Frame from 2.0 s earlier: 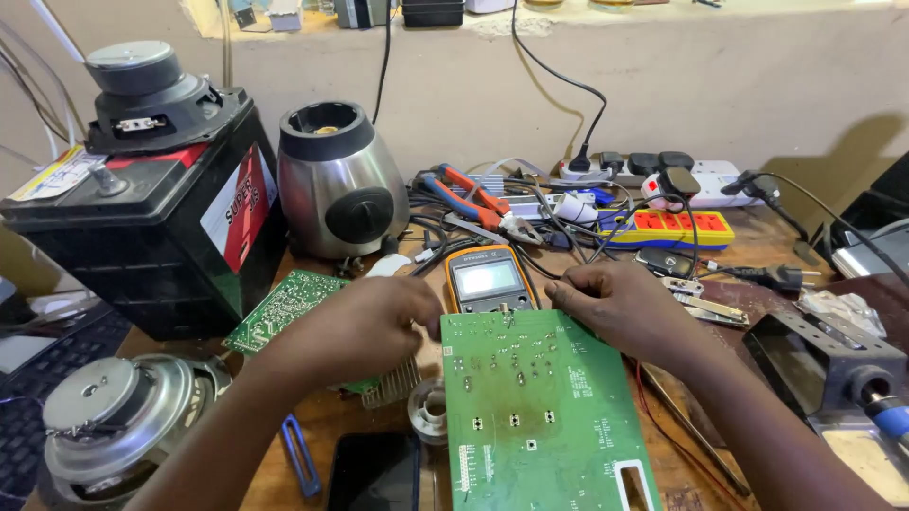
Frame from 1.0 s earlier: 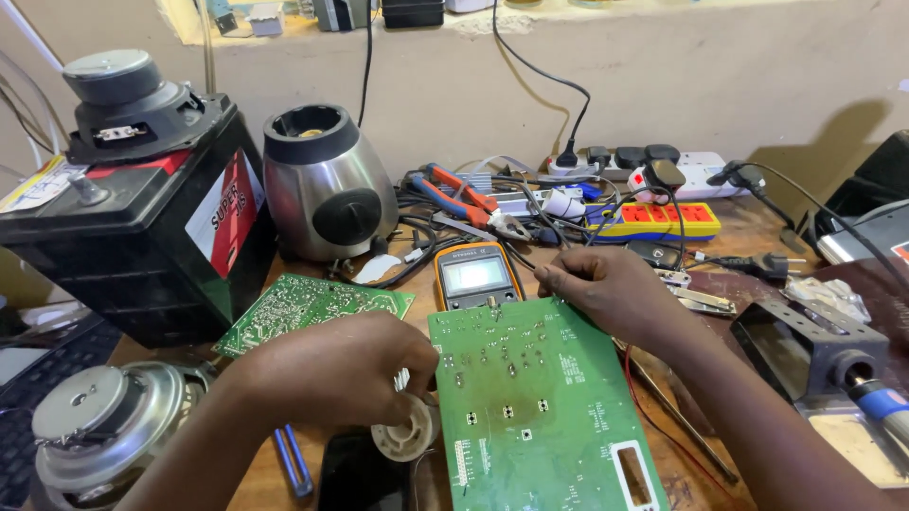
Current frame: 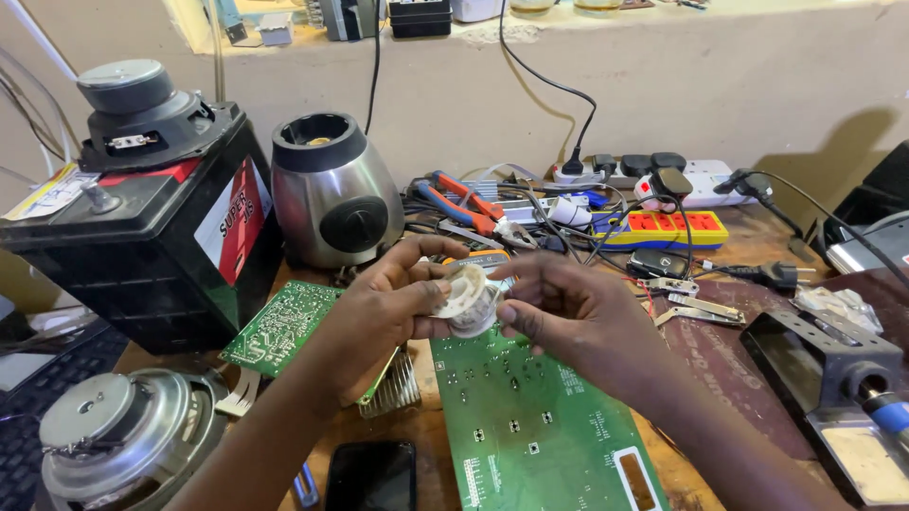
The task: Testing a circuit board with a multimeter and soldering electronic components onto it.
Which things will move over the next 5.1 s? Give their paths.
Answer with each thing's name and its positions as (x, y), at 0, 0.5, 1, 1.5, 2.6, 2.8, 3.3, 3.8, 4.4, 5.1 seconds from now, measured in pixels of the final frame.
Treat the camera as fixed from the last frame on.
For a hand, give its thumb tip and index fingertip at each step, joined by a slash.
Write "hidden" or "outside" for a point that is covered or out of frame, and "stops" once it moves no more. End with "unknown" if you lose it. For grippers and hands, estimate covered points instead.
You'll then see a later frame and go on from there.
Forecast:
white spool of solder wire: (464, 299) (460, 327) (426, 331) (420, 328) hidden hidden (410, 299) (416, 307) (429, 313) (423, 309)
blue-handled soldering iron: (888, 412) (888, 412) (888, 412) (895, 399) outside (695, 285) (654, 297) (628, 308) stops
left hand: (449, 285)/(467, 255) (477, 332)/(494, 313) (436, 332)/(469, 320) (468, 308)/(467, 306) (443, 321)/(468, 315) (428, 316)/(446, 321) (437, 317)/(441, 323) (431, 317)/(430, 321) (443, 327)/(441, 329) (440, 323)/(437, 326)
right hand: (501, 313)/(490, 278) (509, 311)/(502, 313) (552, 275)/(550, 280) (779, 318)/(751, 320) (863, 361)/(865, 324) (708, 261)/(683, 267) (680, 271)/(641, 285) (654, 277)/(618, 296) stops

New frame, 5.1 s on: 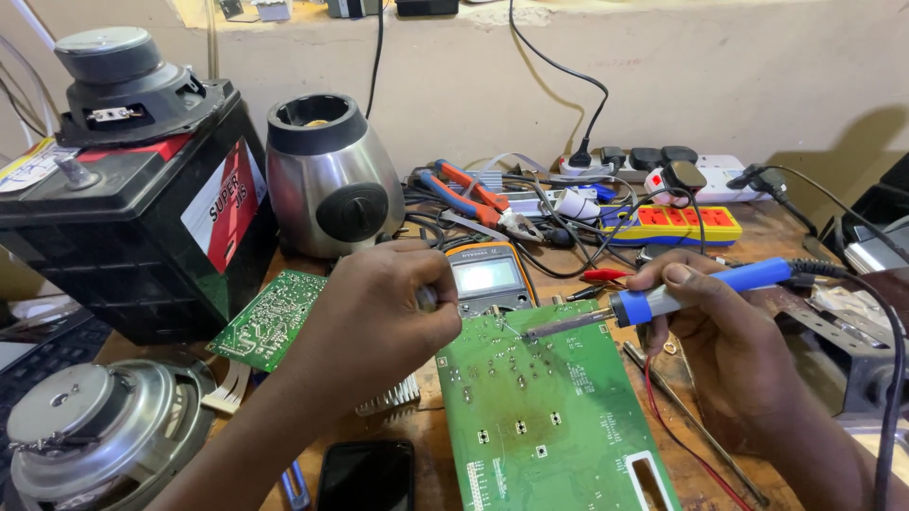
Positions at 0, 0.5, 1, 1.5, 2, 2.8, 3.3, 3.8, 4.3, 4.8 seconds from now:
left hand: (444, 314)/(441, 317) (435, 306)/(435, 310) (434, 311)/(422, 314) (434, 319)/(423, 325) (438, 324)/(430, 324) (434, 318)/(428, 321) (436, 319)/(429, 322) (433, 322)/(426, 325) stops
right hand: (675, 272)/(636, 289) (673, 274)/(638, 292) (679, 272)/(641, 286) (667, 278)/(637, 297) (667, 277)/(633, 297) (683, 270)/(641, 286) (670, 280)/(636, 296) (666, 282)/(635, 305) (669, 281)/(634, 301) (663, 287)/(634, 307)

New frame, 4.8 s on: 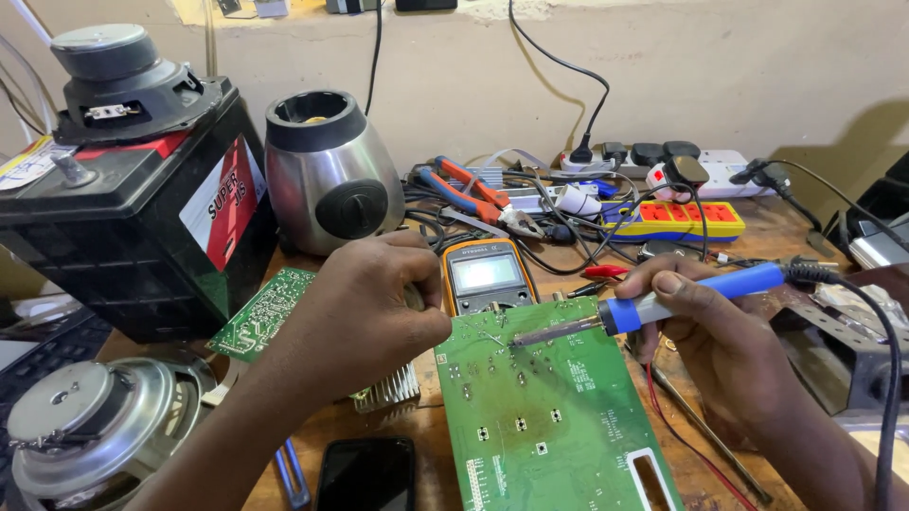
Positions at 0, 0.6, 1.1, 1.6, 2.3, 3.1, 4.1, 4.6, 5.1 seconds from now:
white spool of solder wire: (412, 297) (417, 299) (419, 302) (403, 287) (408, 293) (395, 283) (399, 288) (385, 274) (389, 288)
left hand: (427, 322)/(421, 324) (430, 325)/(426, 327) (432, 328)/(429, 328) (421, 313)/(407, 316) (424, 317)/(411, 319) (416, 312)/(403, 310) (419, 314)/(405, 310) (413, 302)/(403, 295) (410, 311)/(404, 306)
right hand: (664, 281)/(634, 302) (663, 282)/(631, 302) (662, 281)/(629, 302) (662, 279)/(627, 299) (656, 285)/(620, 299) (654, 286)/(615, 299) (649, 290)/(611, 300) (666, 281)/(629, 300) (652, 296)/(616, 313)

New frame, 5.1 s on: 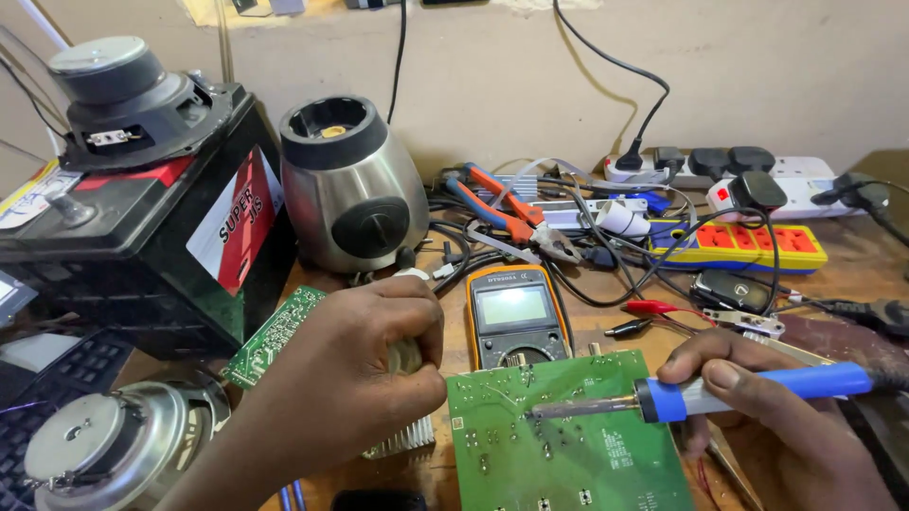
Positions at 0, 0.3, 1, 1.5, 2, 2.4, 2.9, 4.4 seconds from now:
white spool of solder wire: (403, 356) (412, 361) (429, 375) (433, 379) (436, 379) (436, 381) (438, 384) (462, 393)
blue-handled soldering iron: (685, 397) (689, 395) (704, 391) (701, 394) (700, 393) (701, 392) (700, 398) (721, 380)
left hand: (426, 384)/(419, 379) (429, 389)/(427, 383) (444, 403)/(442, 396) (448, 405)/(444, 400) (453, 407)/(448, 403) (451, 406)/(449, 403) (453, 407)/(446, 404) (482, 400)/(471, 401)
right hand: (713, 365)/(667, 376) (716, 364)/(672, 380) (730, 361)/(691, 381) (724, 358)/(695, 388) (728, 363)/(707, 396) (728, 362)/(701, 391) (726, 368)/(688, 386) (747, 348)/(708, 365)

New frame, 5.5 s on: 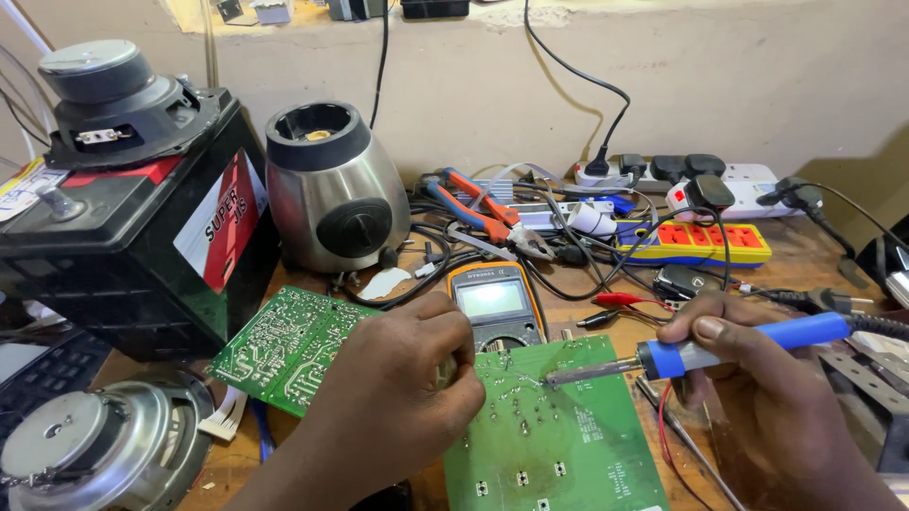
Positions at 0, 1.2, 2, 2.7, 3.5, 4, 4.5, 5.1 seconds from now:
blue-handled soldering iron: (680, 355) (685, 364) (678, 367) (684, 363) (685, 364) (690, 359) (773, 295) (687, 365)
right hand: (706, 328)/(677, 351) (706, 332)/(672, 347) (701, 334)/(665, 349) (707, 333)/(675, 345) (704, 333)/(674, 348) (713, 329)/(676, 342) (767, 294)/(743, 292) (713, 328)/(676, 352)

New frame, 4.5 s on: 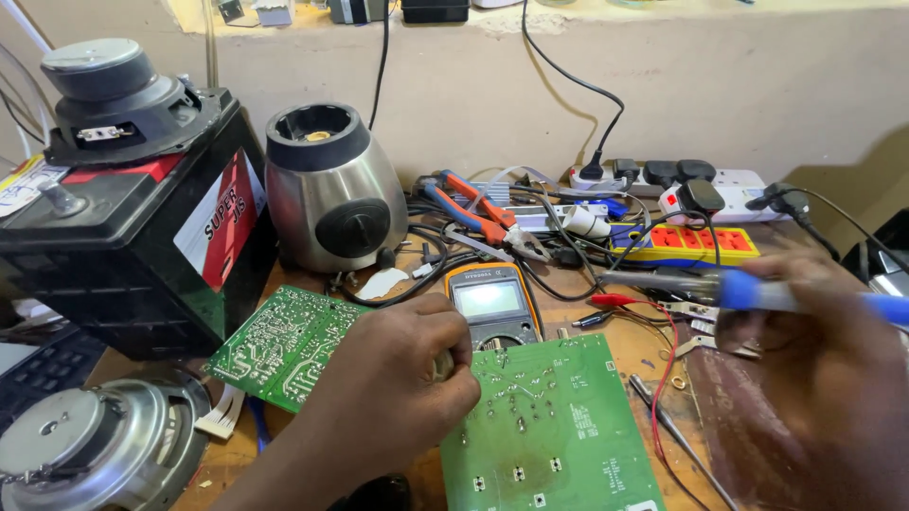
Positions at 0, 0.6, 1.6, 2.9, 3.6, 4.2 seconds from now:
blue-handled soldering iron: (760, 294) (678, 362) (681, 361) (706, 364) (655, 384) (652, 377)
left hand: (461, 376)/(455, 375) (460, 374)/(458, 373) (462, 375)/(458, 374) (448, 395)/(441, 389) (441, 397)/(432, 394) (439, 391)/(431, 386)
right hand: (755, 293)/(732, 291) (703, 326)/(668, 349) (704, 323)/(669, 349) (728, 324)/(695, 353) (678, 342)/(646, 375) (681, 339)/(644, 369)

